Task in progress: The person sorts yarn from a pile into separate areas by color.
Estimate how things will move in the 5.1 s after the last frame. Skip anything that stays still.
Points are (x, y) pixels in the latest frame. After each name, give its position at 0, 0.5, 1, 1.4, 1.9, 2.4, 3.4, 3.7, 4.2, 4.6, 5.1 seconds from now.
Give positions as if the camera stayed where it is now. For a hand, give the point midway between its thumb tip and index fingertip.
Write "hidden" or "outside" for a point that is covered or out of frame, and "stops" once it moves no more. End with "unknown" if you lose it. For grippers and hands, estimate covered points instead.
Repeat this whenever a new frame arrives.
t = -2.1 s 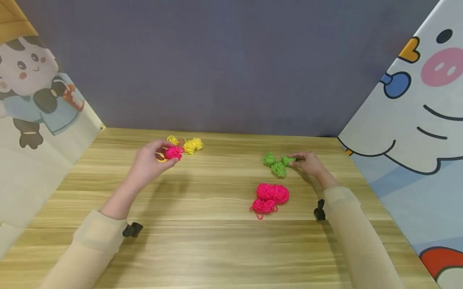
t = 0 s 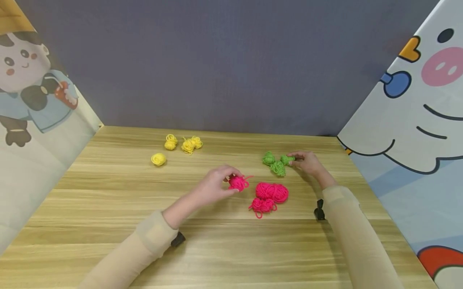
small pink yarn ball: (239, 184) (243, 191) (247, 194) stops
left hand: (242, 186) (247, 194) (252, 197) (252, 197) (252, 197) (251, 193) (208, 165) (194, 161) (179, 158) (169, 156) (162, 155)
right hand: (292, 159) (292, 160) (292, 160) (291, 160) (292, 159) (291, 160) (294, 160) (292, 165) (289, 172) (285, 177) (279, 185)

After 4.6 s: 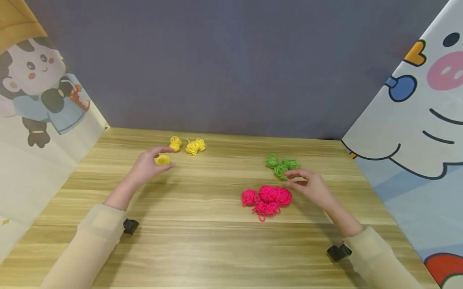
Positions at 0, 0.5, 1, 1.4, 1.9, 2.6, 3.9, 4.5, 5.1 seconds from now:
round yellow yarn ball: (163, 161) (163, 161) (163, 160) (163, 161) (164, 162) (165, 159) (184, 164) (196, 171) (205, 180)
left hand: (174, 158) (167, 156) (166, 161) (166, 161) (166, 162) (168, 159) (189, 164) (201, 172) (210, 183)
right hand: (289, 180) (283, 188) (280, 192) stops

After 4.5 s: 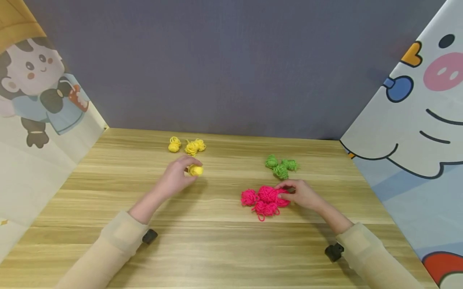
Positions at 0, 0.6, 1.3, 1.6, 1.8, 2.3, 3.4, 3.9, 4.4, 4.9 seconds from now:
round yellow yarn ball: (195, 171) (204, 180) (209, 190) stops
left hand: (200, 172) (210, 183) (214, 193) (213, 193) (212, 191) (207, 180) (188, 149) (180, 140) (176, 134) (175, 138)

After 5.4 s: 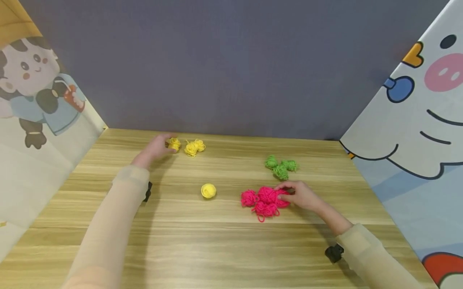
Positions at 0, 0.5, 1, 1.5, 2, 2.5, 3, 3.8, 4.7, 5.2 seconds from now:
small yellow yarn bundle: (174, 144) (174, 147) (173, 148) (171, 146) (171, 144) (175, 147) (178, 154) (181, 171) (184, 185) (188, 187)
left hand: (176, 143) (177, 147) (174, 148) (173, 147) (173, 145) (177, 148) (181, 156) (183, 174) (186, 188) (189, 191)

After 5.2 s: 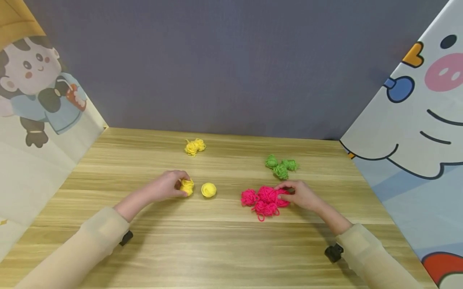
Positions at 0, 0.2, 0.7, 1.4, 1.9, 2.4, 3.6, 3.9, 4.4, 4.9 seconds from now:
left hand: (189, 190) (190, 191) (189, 185) (191, 165) (194, 151) (194, 141) (194, 142) (195, 143) (195, 147) (196, 151)

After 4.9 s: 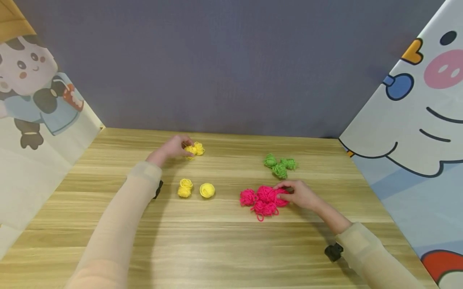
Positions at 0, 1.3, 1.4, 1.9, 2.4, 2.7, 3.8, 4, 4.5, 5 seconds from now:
loose yellow yarn bundle: (195, 149) (187, 144) (186, 143) (182, 142) (183, 142) (185, 144) (189, 175) (191, 182) (194, 196) (194, 203)
left hand: (194, 151) (185, 145) (184, 144) (181, 143) (182, 143) (183, 146) (186, 179) (187, 186) (190, 200) (191, 205)

